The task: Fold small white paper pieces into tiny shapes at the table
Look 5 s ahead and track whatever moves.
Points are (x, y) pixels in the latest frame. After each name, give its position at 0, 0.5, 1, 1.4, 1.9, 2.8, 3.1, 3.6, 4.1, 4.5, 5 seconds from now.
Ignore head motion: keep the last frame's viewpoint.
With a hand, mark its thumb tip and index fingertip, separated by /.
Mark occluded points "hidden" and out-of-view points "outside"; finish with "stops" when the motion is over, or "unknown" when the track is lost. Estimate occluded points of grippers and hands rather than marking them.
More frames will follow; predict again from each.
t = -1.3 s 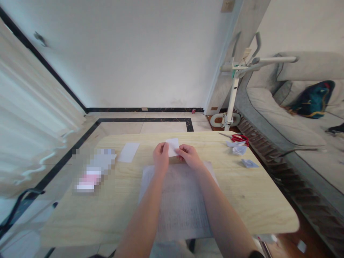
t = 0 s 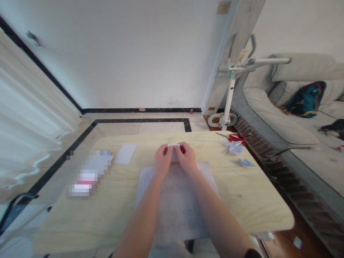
small white paper piece: (173, 146) (174, 153) (174, 151) (174, 149) (177, 150) (174, 148) (175, 146) (173, 143) stops
left hand: (172, 146)/(173, 149) (172, 146)/(173, 148) (171, 146)/(173, 149) (172, 146)/(174, 152) (176, 148)/(176, 155) (172, 147)/(172, 155) stops
right hand: (178, 146)/(176, 148) (180, 145)/(177, 150) (179, 145)/(178, 149) (180, 144)/(181, 151) (183, 145)/(183, 147) (180, 147)/(179, 149) (181, 144)/(181, 147) (179, 145)/(178, 149) (178, 146)/(178, 150) (178, 146)/(178, 153) (180, 146)/(178, 151)

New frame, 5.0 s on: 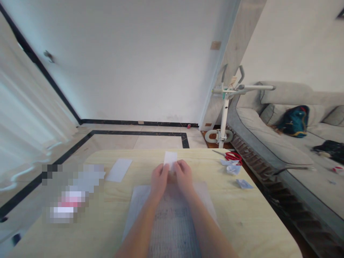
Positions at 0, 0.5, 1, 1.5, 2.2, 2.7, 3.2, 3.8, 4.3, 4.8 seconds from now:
left hand: (168, 165)/(167, 175) (169, 165)/(170, 174) (170, 165)/(170, 173) (168, 165)/(169, 173) (166, 165)/(170, 170) (166, 165)/(168, 172) (167, 165)/(169, 171) (168, 166)/(171, 171) (168, 165)/(171, 171) (165, 164)/(168, 168)

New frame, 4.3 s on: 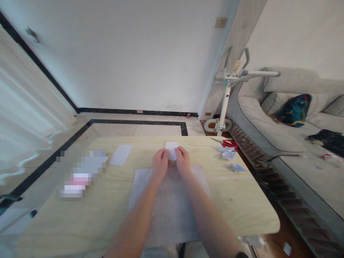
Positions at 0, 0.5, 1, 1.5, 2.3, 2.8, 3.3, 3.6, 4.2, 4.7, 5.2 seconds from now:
left hand: (167, 151)/(170, 155) (165, 149)/(167, 153) (165, 150)/(167, 154) (165, 149)/(166, 154) (167, 150)/(167, 157) (166, 150)/(167, 152) (168, 149)/(170, 151) (169, 150)/(169, 150) (169, 147)/(168, 147) (169, 148)/(171, 150) (168, 148)/(169, 155)
right hand: (177, 149)/(179, 156) (174, 148)/(175, 156) (172, 150)/(174, 157) (172, 151)/(174, 158) (174, 149)/(176, 157) (174, 149)/(173, 151) stops

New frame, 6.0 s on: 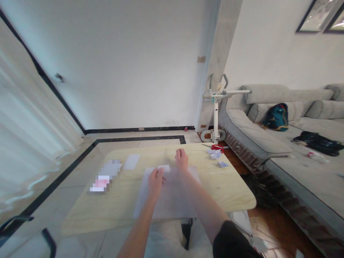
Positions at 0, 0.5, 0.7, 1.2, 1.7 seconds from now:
small white paper piece: (164, 169) (162, 194) (164, 197) (176, 232) (182, 250)
left hand: (163, 168)/(164, 174) (162, 190)/(163, 197) (162, 196)/(163, 203) (172, 233)/(176, 237) outside/(184, 257)
right hand: (178, 150)/(176, 152) (208, 197)/(206, 197) (223, 216)/(221, 216) (194, 241)/(192, 229) outside

